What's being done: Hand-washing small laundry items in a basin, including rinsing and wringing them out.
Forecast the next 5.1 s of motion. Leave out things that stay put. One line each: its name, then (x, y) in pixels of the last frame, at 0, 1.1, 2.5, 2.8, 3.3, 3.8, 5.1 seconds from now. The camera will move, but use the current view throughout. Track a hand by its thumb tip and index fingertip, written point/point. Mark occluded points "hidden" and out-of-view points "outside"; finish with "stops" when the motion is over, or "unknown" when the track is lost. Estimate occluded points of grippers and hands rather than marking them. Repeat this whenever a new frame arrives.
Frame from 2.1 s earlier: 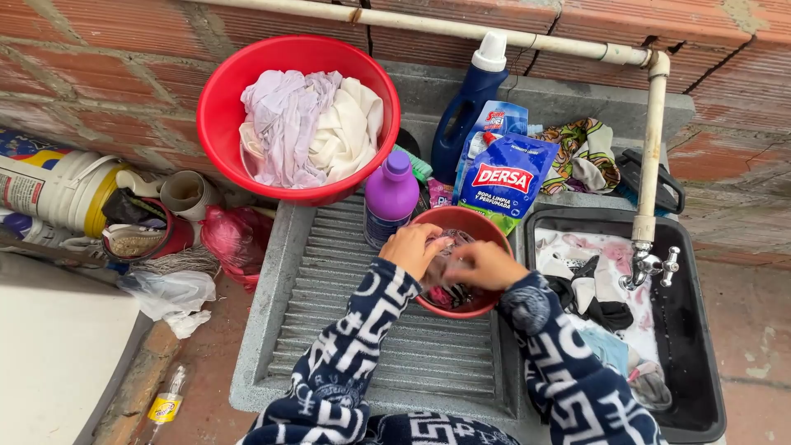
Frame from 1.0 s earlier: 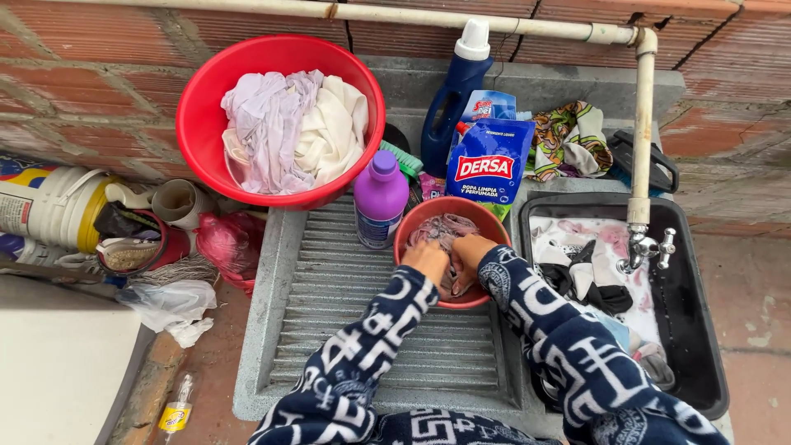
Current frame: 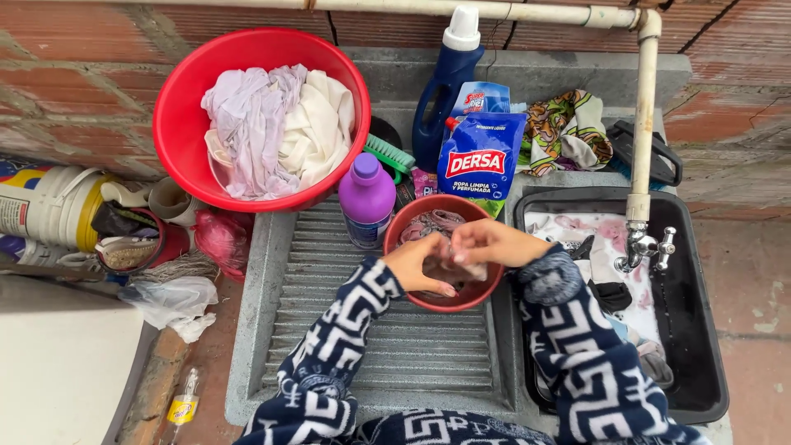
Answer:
beige-pink underwear: (452, 263) (603, 312) (555, 296) (560, 302) (595, 306) hidden (631, 305)
left hand: (454, 296)/(445, 258) (590, 312)/(590, 289) (525, 280)/(523, 274) (548, 276)/(536, 283) (556, 272)/(561, 276) (601, 270)/(591, 272) (605, 273)/(608, 273)
right hand: (457, 257)/(457, 255) (627, 320)/(621, 294) (584, 295)/(583, 283) (591, 293)/(579, 280) (640, 307)/(648, 287) (608, 262)/(634, 249) (691, 272)/(742, 240)

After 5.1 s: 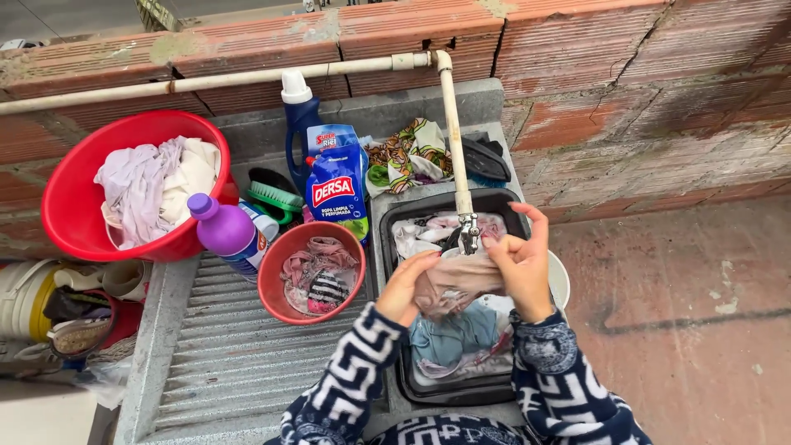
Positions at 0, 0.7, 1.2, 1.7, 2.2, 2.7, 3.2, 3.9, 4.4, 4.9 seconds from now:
beige-pink underwear: (455, 279) hidden hidden hidden hidden hidden (482, 273) (456, 287) (508, 268) (494, 278)
left hand: (436, 257)/(441, 257) (444, 253)/(450, 258) (435, 264)/(436, 254) (447, 260)/(449, 255) (442, 254)/(445, 265) (438, 250)/(447, 264) (442, 258)/(447, 259) (459, 257)/(464, 271) (464, 259)/(465, 265) (471, 332)/(479, 296)
right hand: (485, 239)/(517, 206) (425, 255)/(446, 234) (423, 268)/(431, 248) (422, 268)/(435, 241) (425, 260)/(438, 228) (439, 252)/(460, 231) (541, 221)/(541, 199) (467, 233)/(485, 212) (563, 241)/(582, 209) (483, 320)/(483, 295)

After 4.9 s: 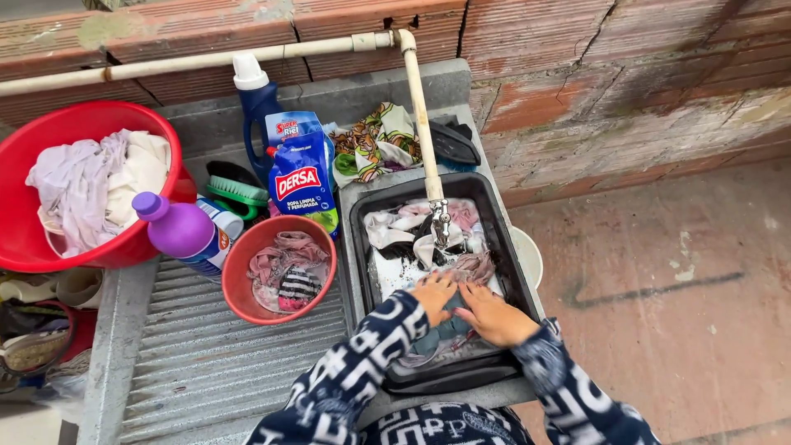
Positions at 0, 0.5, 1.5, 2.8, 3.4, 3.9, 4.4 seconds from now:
dusty rose underwear: (283, 253) (283, 253) (283, 253) (270, 263) (278, 271) (318, 261) (278, 257)
left hand: (448, 321)/(455, 284) (451, 291)/(441, 269) (295, 283)/(289, 256) (229, 252)/(223, 266) (248, 250)/(257, 246) (277, 253)/(293, 254) (278, 278)/(270, 205)
right hand: (459, 310)/(459, 284) (442, 286)/(453, 286) (327, 282)/(323, 273) (315, 219)/(306, 196) (334, 221)/(321, 225) (364, 180)/(348, 202) (324, 227)/(300, 248)

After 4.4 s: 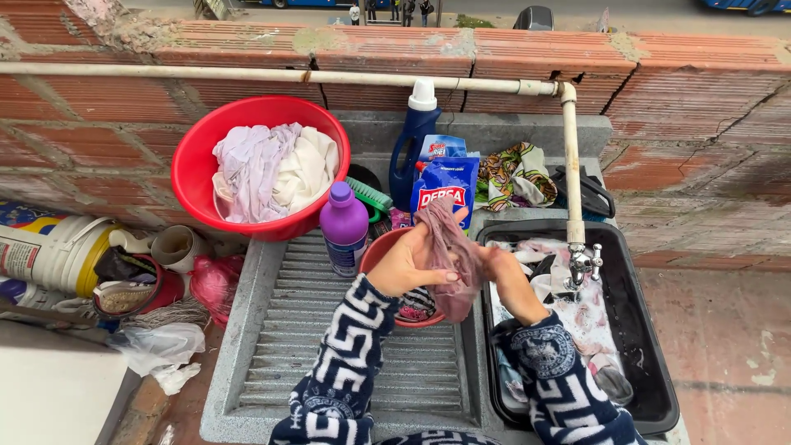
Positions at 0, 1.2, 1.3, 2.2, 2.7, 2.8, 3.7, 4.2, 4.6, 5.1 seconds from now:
dusty rose underwear: (452, 260) (437, 229) (446, 235) (480, 240) (455, 244) (447, 258) (458, 243) (423, 281) (457, 283) (446, 294)
left hand: (456, 279)/(457, 211) (405, 227)/(399, 183) (427, 229)/(414, 176) (461, 262)/(473, 252) (437, 225)/(440, 210) (431, 221)/(431, 207) (471, 283)/(463, 251) (436, 234)/(439, 271) (427, 261)/(414, 279) (436, 253)/(450, 260)
right hand: (493, 241)/(459, 256) (549, 219)/(539, 224) (520, 228)/(514, 221) (503, 223)/(505, 189) (484, 242)/(476, 215) (472, 253)/(469, 226) (484, 239)/(507, 190) (453, 265)/(436, 236) (509, 251)/(498, 217) (503, 269)/(466, 232)

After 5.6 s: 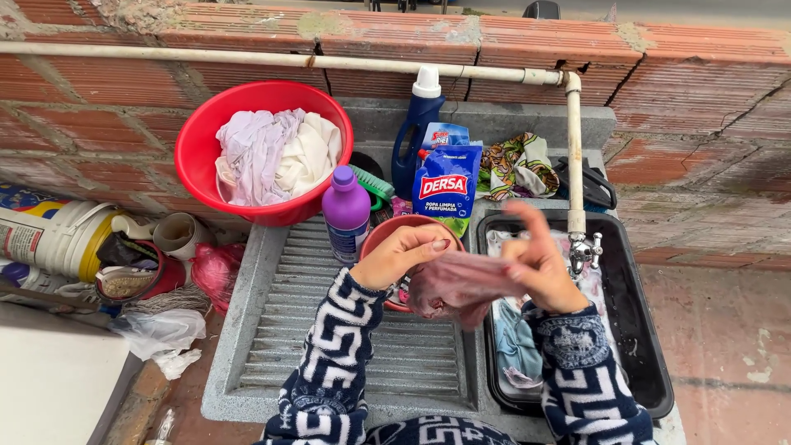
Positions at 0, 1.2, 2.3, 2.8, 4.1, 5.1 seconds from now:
dusty rose underwear: (460, 283) (477, 278) (464, 308) hidden (457, 289) (447, 277)
left hand: (449, 242)/(452, 261) (477, 242)/(479, 255) (473, 253)/(482, 270) (461, 259)/(468, 266) (450, 245)/(457, 259) (439, 244)/(441, 245)
right hand: (505, 272)/(508, 203) (509, 219)/(541, 193) (444, 253)/(464, 231) (445, 260)/(460, 242) (467, 227)/(482, 214) (458, 252)/(482, 228)

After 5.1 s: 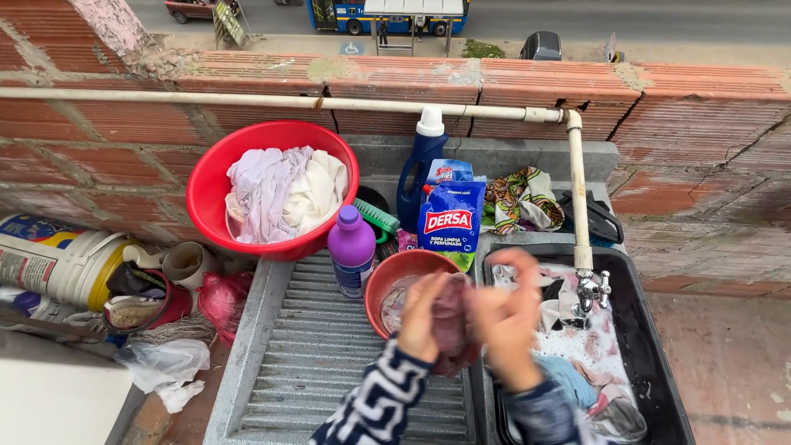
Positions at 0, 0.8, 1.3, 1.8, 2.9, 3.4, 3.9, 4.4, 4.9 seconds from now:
dusty rose underwear: (452, 318) hidden hidden hidden hidden (455, 310) (464, 318) (460, 325) (469, 331)
left hand: (445, 282)/(446, 284) (451, 273)/(468, 302) (451, 285)/(454, 276) (431, 269)/(447, 294) (437, 280)/(456, 297) (425, 284)/(426, 271) (459, 309)/(424, 263) (445, 294)/(422, 274) (449, 303)/(440, 299)
right hand: (463, 293)/(486, 269) (443, 274)/(455, 261) (440, 281)/(449, 274) (444, 274)/(451, 268) (437, 287)/(450, 280) (519, 253)/(512, 236) (524, 285)/(509, 245) (495, 341)/(513, 251) (527, 326)/(525, 247)

